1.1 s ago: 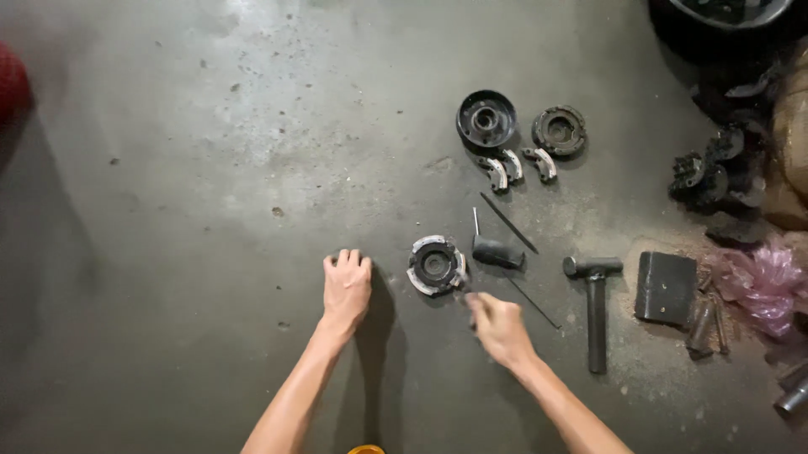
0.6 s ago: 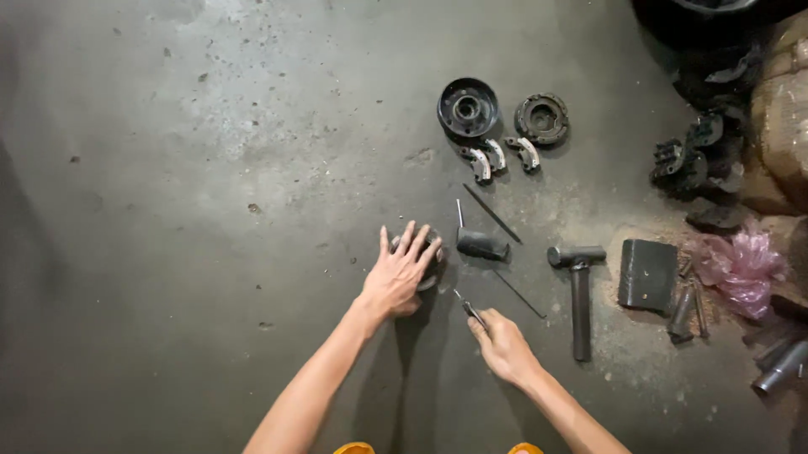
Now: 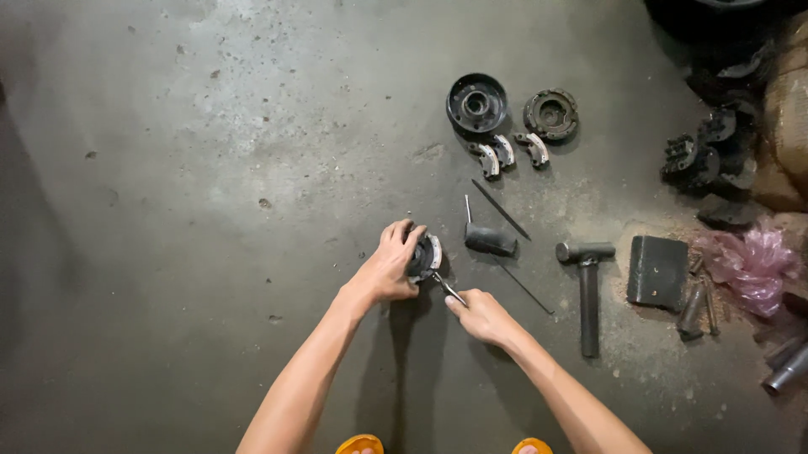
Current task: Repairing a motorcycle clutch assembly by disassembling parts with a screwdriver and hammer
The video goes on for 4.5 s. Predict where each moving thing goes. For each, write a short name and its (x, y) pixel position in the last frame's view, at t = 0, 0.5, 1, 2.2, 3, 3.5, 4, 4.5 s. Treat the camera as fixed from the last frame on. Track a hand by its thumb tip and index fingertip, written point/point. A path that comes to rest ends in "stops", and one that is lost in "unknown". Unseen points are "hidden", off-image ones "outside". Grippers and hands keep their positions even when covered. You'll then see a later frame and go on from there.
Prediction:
left hand: (410, 289)/(422, 226) (415, 288)/(424, 229) (344, 257)/(340, 254) (423, 266)/(421, 268) (425, 271)/(421, 266) (426, 279)/(426, 265) (424, 277)/(420, 259) (415, 280)/(420, 276)
right hand: (450, 302)/(458, 321) (447, 299)/(456, 309) (441, 295)/(451, 317) (439, 298)/(449, 313) (438, 296)/(449, 312) (441, 297)/(449, 315) (456, 285)/(455, 298) (447, 282)/(453, 300)

